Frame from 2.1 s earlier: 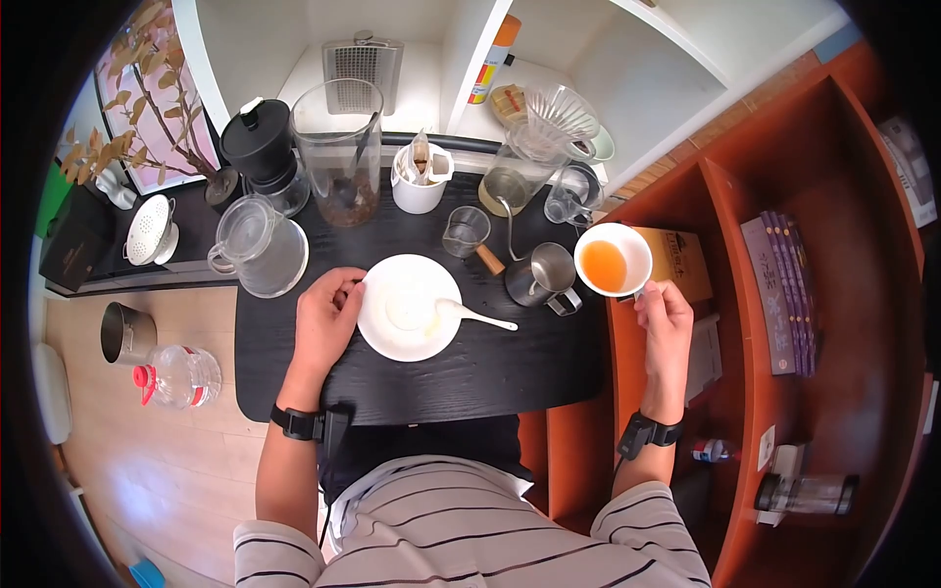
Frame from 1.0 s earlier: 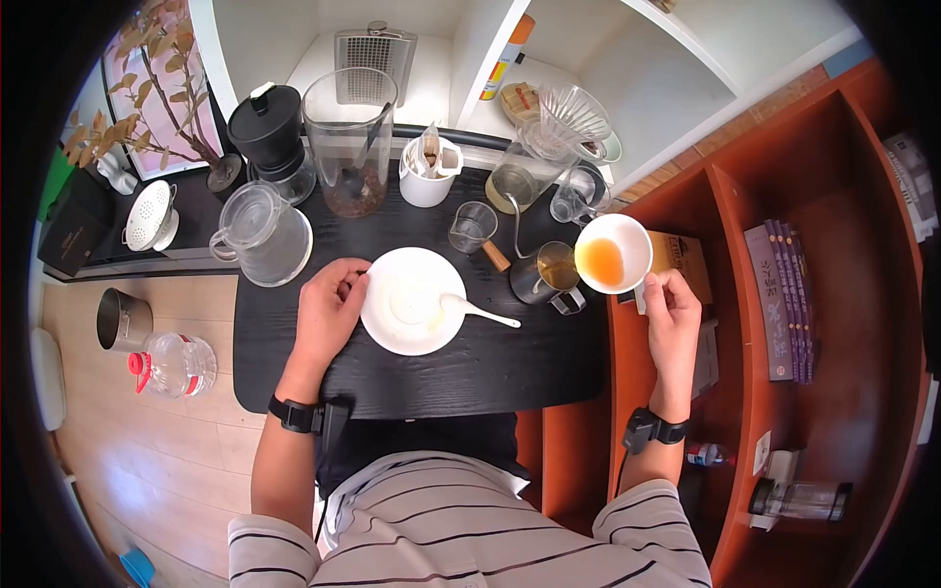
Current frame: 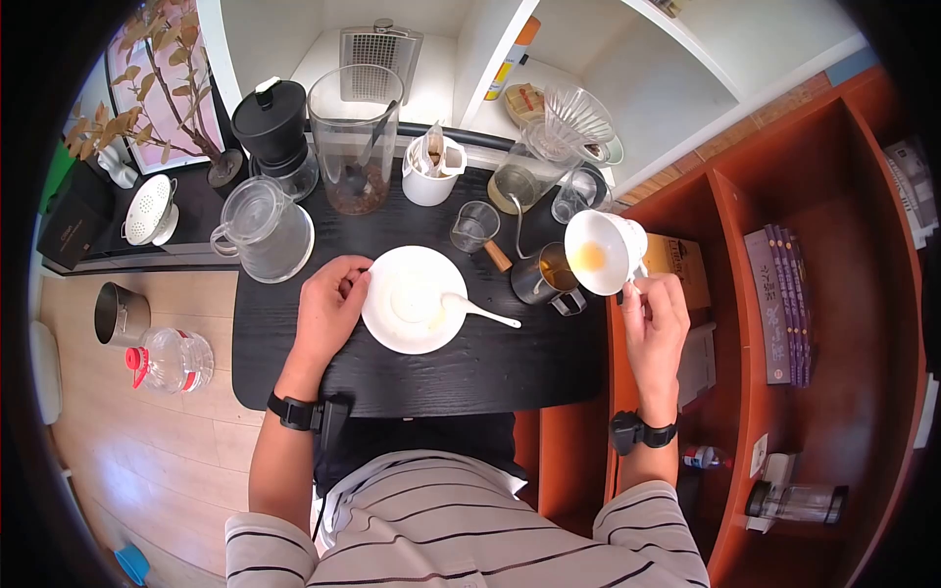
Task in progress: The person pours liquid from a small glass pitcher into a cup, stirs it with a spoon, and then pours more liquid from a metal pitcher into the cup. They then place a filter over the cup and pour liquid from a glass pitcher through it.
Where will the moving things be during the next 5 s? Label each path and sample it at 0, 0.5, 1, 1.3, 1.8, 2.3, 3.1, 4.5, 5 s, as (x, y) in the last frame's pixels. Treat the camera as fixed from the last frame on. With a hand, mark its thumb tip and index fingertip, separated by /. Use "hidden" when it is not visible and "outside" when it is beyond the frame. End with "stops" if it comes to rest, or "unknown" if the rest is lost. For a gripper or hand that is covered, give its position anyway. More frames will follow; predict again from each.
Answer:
white teacup with handle: (604, 251) (596, 256) (499, 269) (411, 296) (416, 293) stops
right hand: (625, 289)/(633, 288) (620, 293)/(626, 291) (551, 299)/(539, 308) (461, 313)/(451, 327) (466, 312)/(453, 328) (471, 313)/(457, 324) (525, 328)/(532, 321) (568, 303)/(570, 298) (575, 298)/(563, 321)

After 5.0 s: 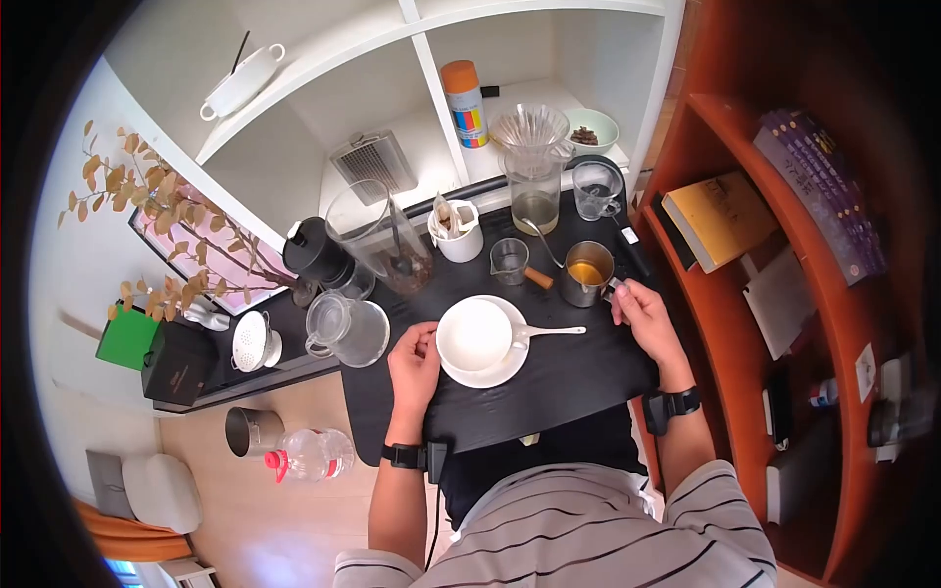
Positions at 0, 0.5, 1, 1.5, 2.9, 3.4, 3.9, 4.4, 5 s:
steel gooseneck pitcher: (587, 273) (607, 275) (607, 261) (605, 255) (622, 228) (620, 224) (599, 227) (585, 219) (597, 214)
right hand: (618, 286)/(618, 310) (642, 285)/(645, 314) (647, 257)/(660, 287) (644, 242)/(664, 270) (660, 204)/(688, 239) (656, 195)/(687, 232) (631, 200)/(661, 230) (611, 195)/(633, 220) (624, 191)/(647, 215)

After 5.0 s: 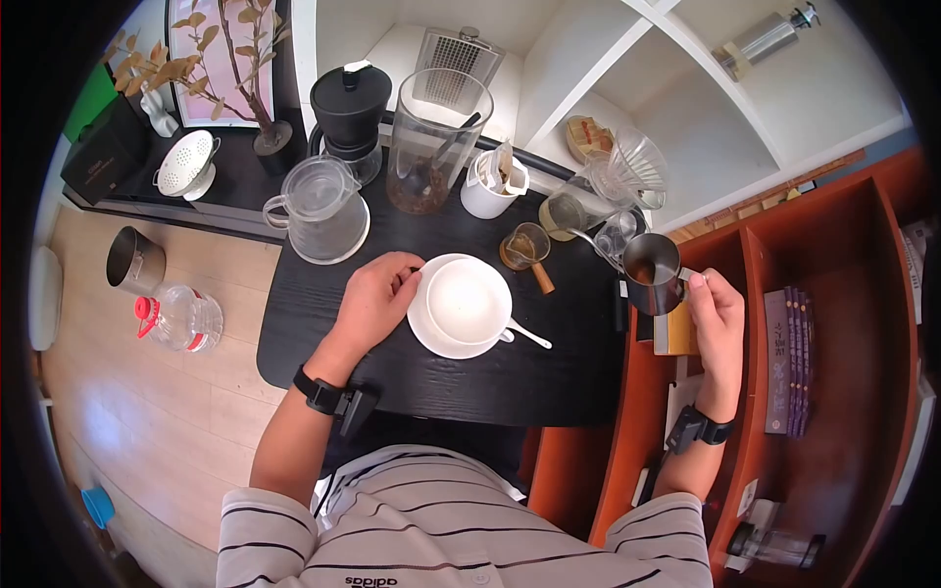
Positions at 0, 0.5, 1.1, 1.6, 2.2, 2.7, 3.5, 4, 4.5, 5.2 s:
steel gooseneck pitcher: (653, 272) (647, 283) (634, 277) (641, 268) (624, 272) (626, 266) (630, 270) (625, 288) (604, 313) (626, 310)
right hand: (693, 274)/(691, 302) (688, 282)/(688, 311) (676, 274)/(678, 302) (679, 266)/(679, 291) (659, 269)/(667, 293) (664, 263)/(670, 287) (666, 267)/(672, 292) (665, 295)/(663, 327) (628, 330)/(616, 352) (639, 327)/(638, 331)

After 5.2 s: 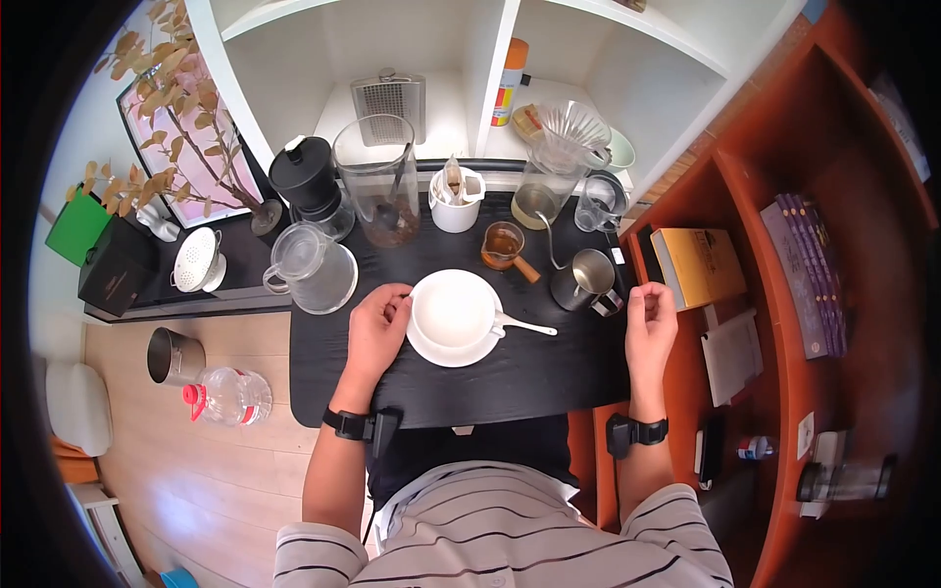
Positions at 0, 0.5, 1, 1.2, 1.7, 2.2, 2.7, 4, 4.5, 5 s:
white handleless cup: (454, 209) (454, 209) (448, 208) (447, 208) (443, 232) (458, 244) stops
paper drip coffee filter bag: (454, 181) (454, 181) (454, 181) (454, 181) (454, 181) (453, 210) (454, 204) (462, 207) (465, 206) (464, 196)
left hand: (408, 299)/(408, 290) (407, 301)/(408, 293) (408, 301)/(408, 293) (407, 302)/(407, 293) (407, 302)/(408, 293) (400, 295)/(401, 285) (393, 289)/(391, 274) (456, 244)/(450, 174) (467, 239)/(453, 158) (457, 231)/(443, 168)
right hand: (632, 287)/(634, 292) (483, 219)/(491, 195) (447, 212)/(471, 169) (445, 211)/(470, 175) (442, 235)/(478, 196) (467, 227)/(478, 197) (482, 201)/(478, 191) (491, 190)/(482, 187) (493, 184)/(484, 185) (494, 177)/(484, 176)

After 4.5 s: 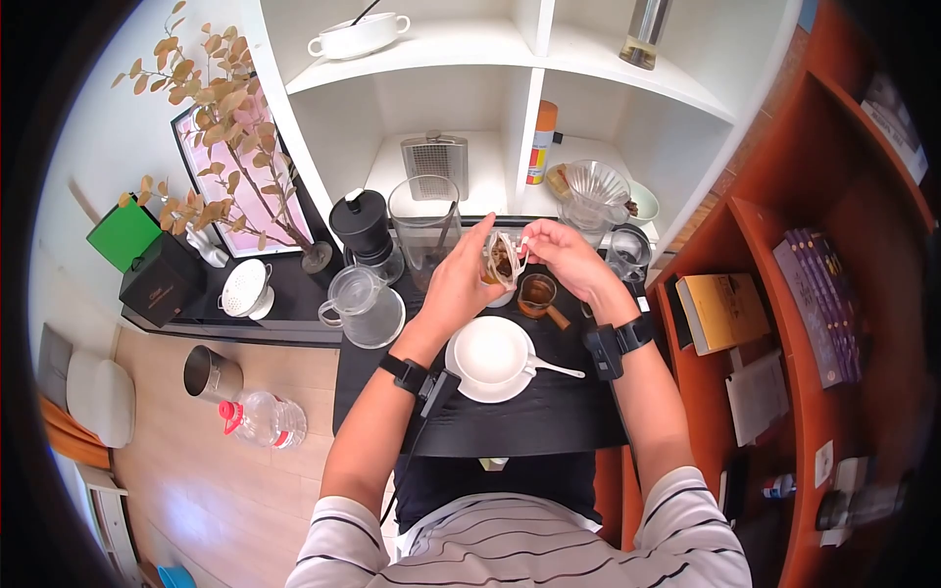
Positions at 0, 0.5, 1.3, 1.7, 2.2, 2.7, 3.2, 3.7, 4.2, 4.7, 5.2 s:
white handleless cup: (501, 293) (501, 293) (507, 284) (498, 269) (499, 266) (559, 267) (596, 394) (601, 396) (603, 396) (653, 361) (652, 322)
paper drip coffee filter bag: (503, 259) (503, 249) (510, 244) (500, 307) (493, 336) (497, 334) (496, 334) (497, 328) (507, 326) (501, 329) (482, 330)
left hand: (504, 288)/(492, 216) (496, 280)/(484, 225) (497, 269)/(480, 227) (475, 337)/(456, 288) (472, 368)/(451, 321) (472, 362)/(451, 318) (470, 365)/(450, 318) (476, 363)/(445, 312) (477, 360)/(448, 309) (475, 366)/(447, 314) (473, 367)/(443, 314)
right hand: (527, 240)/(520, 240) (528, 233)/(520, 232) (509, 284)/(525, 235) (493, 298)/(508, 252) (489, 289)/(506, 239) (544, 290)/(577, 223) (588, 423)/(612, 366) (582, 425)/(621, 373) (572, 418)/(615, 375) (628, 385)/(669, 337) (642, 348)/(666, 294)

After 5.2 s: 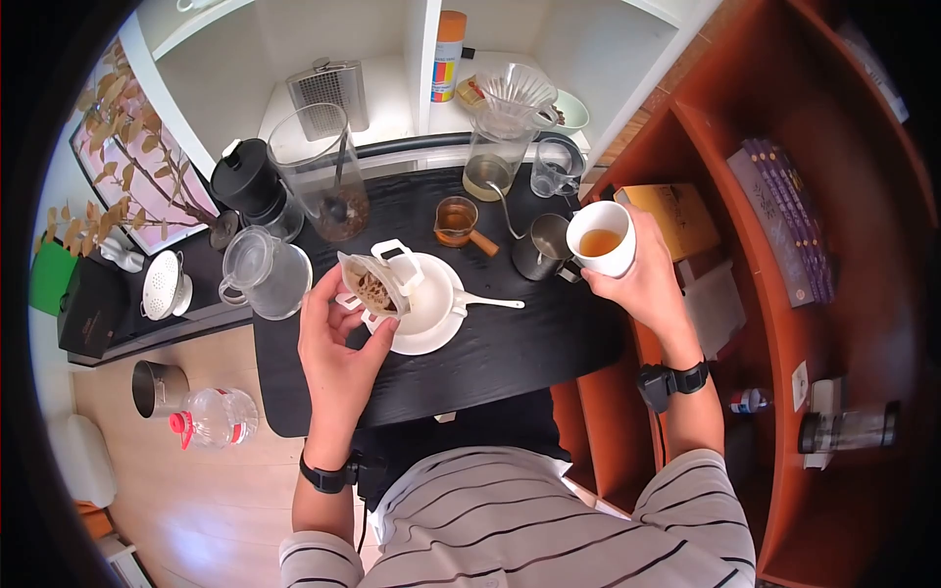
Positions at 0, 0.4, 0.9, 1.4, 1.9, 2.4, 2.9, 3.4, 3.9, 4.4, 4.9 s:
white handleless cup: (601, 240) (598, 230) (589, 223) (578, 219) (563, 225) (554, 202) (403, 165) (404, 179) stops
paper drip coffee filter bag: (375, 285) (374, 287) (371, 288) (372, 288) (368, 294) (372, 292) (359, 306) (356, 302) (362, 286) (391, 242) (400, 186)
left hand: (392, 321)/(344, 265) (390, 322)/(344, 267) (389, 322)/(342, 266) (390, 324)/(342, 267) (388, 328)/(339, 271) (391, 328)/(338, 268) (380, 342)/(322, 284) (377, 339)/(318, 281) (384, 325)/(328, 262) (416, 279)/(363, 205) (425, 212)/(380, 144)
right hand: (590, 271)/(613, 206) (595, 261)/(609, 197) (600, 252)/(598, 192) (601, 242)/(579, 186) (593, 241)/(554, 192) (537, 245)/(560, 164) (392, 189)/(409, 139) (391, 204)/(421, 155) (406, 199)/(429, 145) (415, 209)/(397, 210) (431, 165)/(416, 167)

